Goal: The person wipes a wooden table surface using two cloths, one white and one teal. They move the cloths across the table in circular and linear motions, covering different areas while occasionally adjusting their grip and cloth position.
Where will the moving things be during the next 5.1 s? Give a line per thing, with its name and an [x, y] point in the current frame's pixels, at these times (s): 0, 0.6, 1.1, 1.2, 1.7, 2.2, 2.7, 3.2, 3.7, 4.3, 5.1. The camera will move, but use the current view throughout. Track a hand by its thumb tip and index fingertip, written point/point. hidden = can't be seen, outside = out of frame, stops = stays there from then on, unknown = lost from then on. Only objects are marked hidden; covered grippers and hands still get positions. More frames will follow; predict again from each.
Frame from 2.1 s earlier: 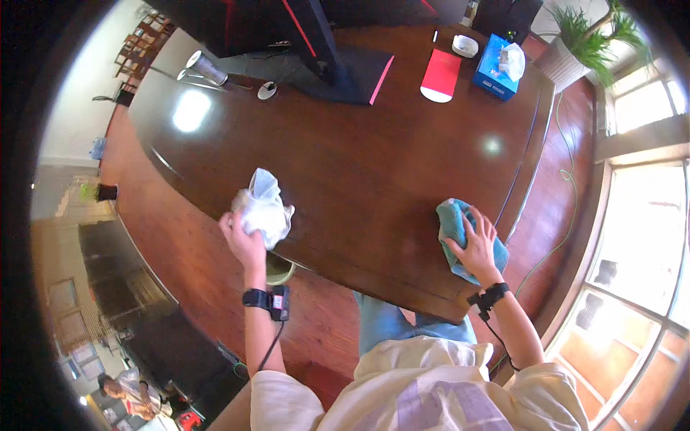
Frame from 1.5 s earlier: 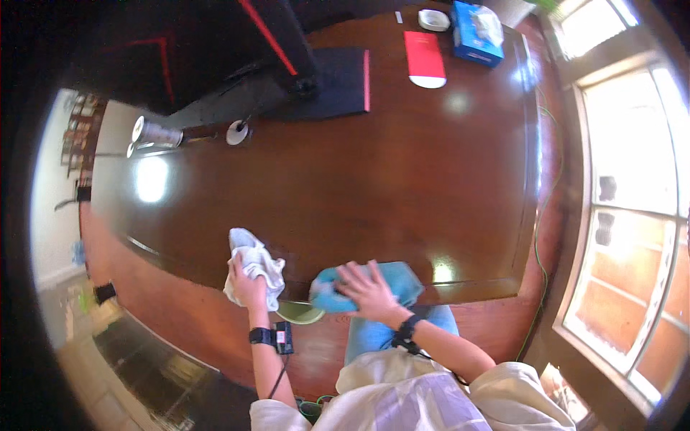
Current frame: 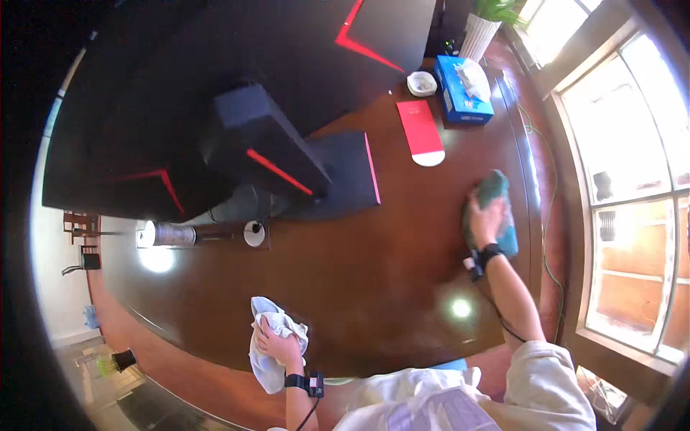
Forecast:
white striped towel: [277, 339] [268, 332] [322, 343] [328, 348] [322, 357] [558, 399] hidden [558, 239] hidden [492, 344] [478, 286]
teal patterned cloth: [493, 213] [409, 292] [367, 263] [367, 268] [359, 270] stops
left hand: [283, 329]/[258, 318] [278, 327]/[257, 305] [307, 336]/[299, 323] [302, 344]/[300, 328] [269, 356]/[278, 316] unknown
right hand: [462, 205]/[489, 196] [375, 316]/[378, 283] [306, 286]/[308, 255] [316, 307]/[316, 272] [393, 391]/[371, 350] unknown

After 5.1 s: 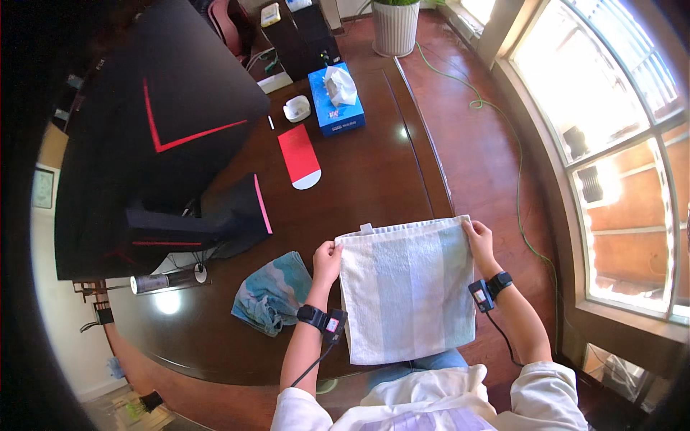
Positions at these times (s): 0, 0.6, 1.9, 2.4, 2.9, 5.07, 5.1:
white striped towel: [406, 291] [407, 289] [407, 299] [402, 277] [400, 278] [398, 190] [399, 193]
left hand: [341, 246]/[338, 249] [344, 250]/[332, 236] [365, 362]/[363, 357] [342, 265]/[332, 255] [379, 273]/[373, 252] [379, 204]/[380, 187] [381, 208]/[381, 190]
right hand: [465, 222]/[461, 225] [455, 234]/[465, 220] [474, 325]/[474, 320] [449, 238]/[459, 219] [393, 268]/[387, 244] [404, 198]/[394, 174] [404, 200]/[395, 176]

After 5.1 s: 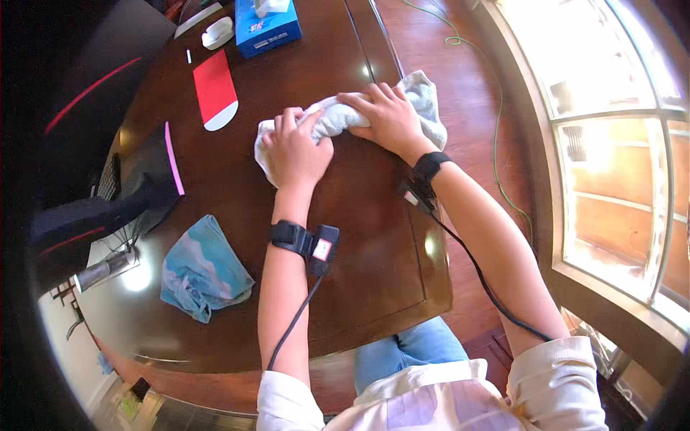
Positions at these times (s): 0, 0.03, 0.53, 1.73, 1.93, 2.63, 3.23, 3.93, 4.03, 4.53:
white striped towel: [345, 119] [346, 124] [407, 322] [367, 163] [373, 250] [336, 246] [361, 294] [184, 293] [210, 267] [183, 279]
teal patterned cloth: [205, 269] [205, 269] [205, 269] [205, 269] [205, 269] [163, 313] stops
left hand: [318, 139]/[320, 116] [320, 144]/[321, 120] [386, 321]/[391, 308] [360, 181]/[368, 162] [374, 267]/[384, 251] [183, 317]/[167, 305] [186, 319]/[170, 309] stops
right hand: [353, 129]/[338, 96] [353, 133]/[339, 99] [411, 316]/[408, 301] [392, 188]/[389, 149] [402, 277]/[412, 237] [361, 229]/[370, 198] [371, 300]/[390, 288] [198, 285]/[206, 271] [236, 233]/[250, 226] [202, 253]/[207, 241]

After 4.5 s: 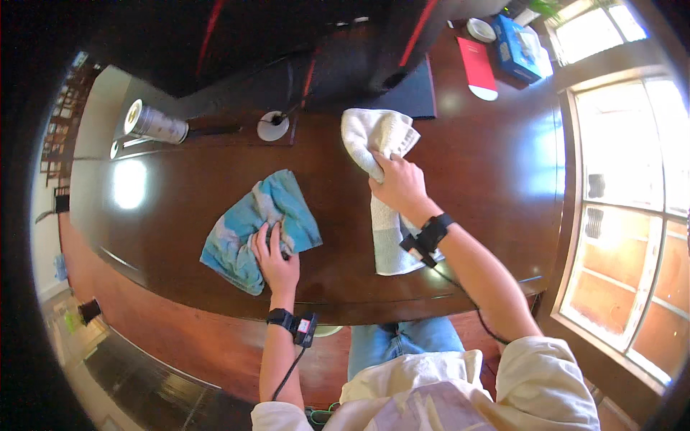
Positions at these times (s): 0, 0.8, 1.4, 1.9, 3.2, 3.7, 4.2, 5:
white striped towel: [386, 189] [412, 217] [544, 225] [542, 184] stops
teal patterned cloth: [260, 231] [261, 231] [312, 199] [386, 150] [393, 157] [393, 159] [392, 164] [384, 172]
left hand: [290, 246]/[278, 225] [286, 245]/[274, 225] [328, 205]/[326, 177] [397, 166]/[413, 144] [396, 183]/[420, 156] [400, 182]/[420, 153] [400, 187]/[422, 158] [405, 192]/[417, 162]
right hand: [379, 178]/[387, 170] [410, 219]/[409, 197] [539, 205]/[541, 192] [510, 141]/[514, 133] stops

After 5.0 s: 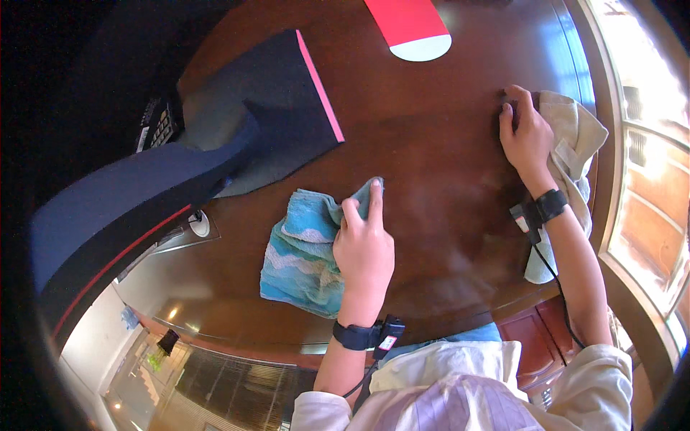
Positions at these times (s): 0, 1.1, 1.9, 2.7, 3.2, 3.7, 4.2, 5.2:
white striped towel: [567, 176] [567, 176] [567, 176] [567, 176] [567, 176] [561, 182] [390, 218] [297, 243]
teal patterned cloth: [313, 250] [316, 247] [300, 251] [296, 249] [314, 252] [260, 302] [258, 310] [256, 312]
left hand: [369, 226]/[373, 182] [368, 218]/[373, 176] [334, 223]/[333, 182] [338, 205]/[335, 164] [377, 206]/[370, 168] [243, 272]/[228, 256] [245, 270]/[226, 258] [231, 277]/[215, 260]
right hand: [507, 102]/[510, 86] [508, 104]/[512, 88] [508, 104]/[511, 88] [508, 102]/[510, 85] [509, 101]/[511, 86] [566, 133]/[596, 117] [349, 210]/[346, 161] [245, 235]/[239, 205]

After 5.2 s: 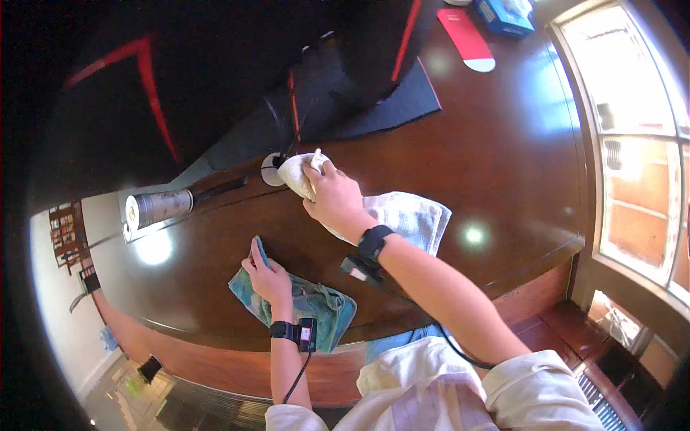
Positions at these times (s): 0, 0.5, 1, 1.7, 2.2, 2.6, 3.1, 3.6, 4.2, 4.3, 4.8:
white striped towel: [364, 207] [514, 233] [432, 252] [532, 254] [529, 252] [530, 252] [373, 236] [528, 228] [380, 239] [458, 226] [497, 210]
teal patterned cloth: [291, 302] [292, 298] [288, 299] [430, 181] [390, 181] [262, 279] [256, 297] [243, 318] stops
left hand: [266, 262]/[253, 239] [266, 259]/[253, 238] [259, 255]/[249, 236] [487, 170]/[492, 150] [439, 170]/[443, 144] [274, 248]/[260, 227] [261, 261]/[247, 243] [235, 287]/[220, 275] unknown
right hand: [307, 201]/[306, 170] [524, 190]/[541, 186] [413, 231]/[426, 196] [549, 225]/[563, 218] [549, 225]/[562, 218] [548, 220]/[562, 214] [318, 235]/[308, 206] [539, 177]/[557, 170] [358, 225]/[353, 202] [449, 182]/[458, 163] [485, 166]/[488, 141]

